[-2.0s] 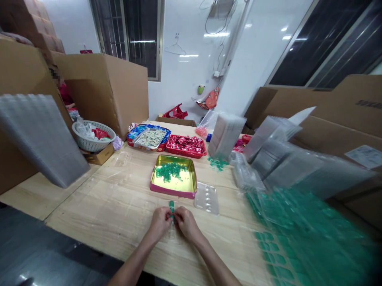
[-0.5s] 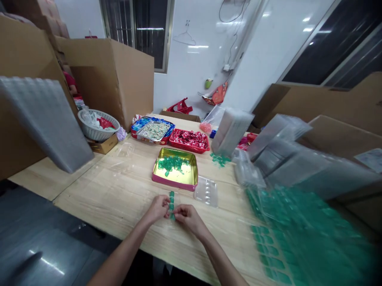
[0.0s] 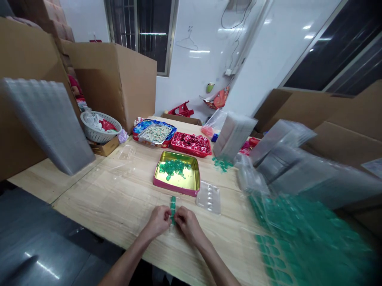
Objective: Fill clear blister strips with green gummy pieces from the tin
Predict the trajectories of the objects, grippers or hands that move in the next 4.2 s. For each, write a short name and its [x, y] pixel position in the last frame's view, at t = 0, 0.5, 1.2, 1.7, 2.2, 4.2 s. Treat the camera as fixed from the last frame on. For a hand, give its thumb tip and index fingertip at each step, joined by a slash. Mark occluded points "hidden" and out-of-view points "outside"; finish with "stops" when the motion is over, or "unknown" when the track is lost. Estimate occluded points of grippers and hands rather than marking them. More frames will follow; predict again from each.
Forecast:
right hand: [178, 218]/[175, 222] [175, 192]/[172, 194] [183, 227]/[175, 226] [180, 229]/[173, 235] [181, 231]/[175, 232] unknown

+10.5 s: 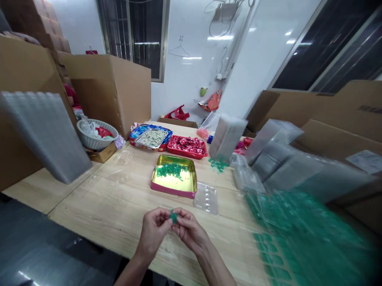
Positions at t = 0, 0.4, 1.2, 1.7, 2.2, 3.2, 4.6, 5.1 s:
small bunch of green gummy pieces: [173, 216] [183, 211] hidden hidden hidden hidden hidden hidden
green gummy piece: hidden hidden hidden [171, 197] [175, 214] [171, 225] hidden hidden
right hand: [177, 219]/[176, 213] [189, 209]/[188, 205] [168, 175]/[164, 172] [171, 196]/[173, 194] [178, 216]/[179, 213] [178, 181]/[174, 177] [172, 231]/[170, 231] [174, 222]/[176, 225]

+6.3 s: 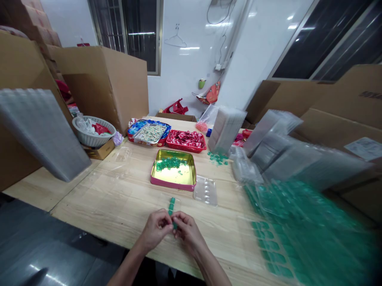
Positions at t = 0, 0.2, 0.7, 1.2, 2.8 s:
left hand: [172, 226]/[171, 228] [169, 221]/[166, 223] [169, 224]/[164, 225] [164, 229]/[166, 229] unknown
right hand: [173, 218]/[172, 220] [172, 223]/[170, 219] [169, 227]/[173, 224] [168, 229]/[169, 233] [174, 179]/[174, 176]

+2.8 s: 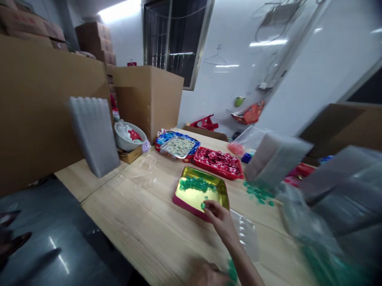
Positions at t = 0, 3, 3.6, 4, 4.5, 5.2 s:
handful of green gummy pieces: hidden [191, 255] [184, 259] [188, 266] [181, 245] [182, 239]
right hand: [204, 208]/[204, 204] [198, 246]/[194, 239] [206, 249]/[199, 240] [203, 257]/[199, 249] [194, 248]/[196, 247] [195, 244]/[191, 244]

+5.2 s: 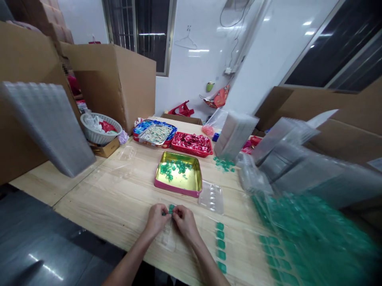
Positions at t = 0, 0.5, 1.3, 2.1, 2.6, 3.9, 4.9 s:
handful of green gummy pieces: [164, 213] [156, 217] [161, 223] [160, 222] hidden [171, 220] hidden
left hand: [171, 215]/[169, 215] [154, 199]/[161, 210] [168, 216]/[168, 219] [170, 227]/[168, 224] [173, 222]/[173, 221] [173, 222]/[170, 224] [173, 229]/[172, 232]
right hand: [175, 214]/[172, 215] [173, 215]/[168, 217] [169, 221]/[169, 216] [172, 229]/[177, 224] [177, 220]/[179, 220] [177, 222]/[177, 223] [177, 232]/[181, 227]

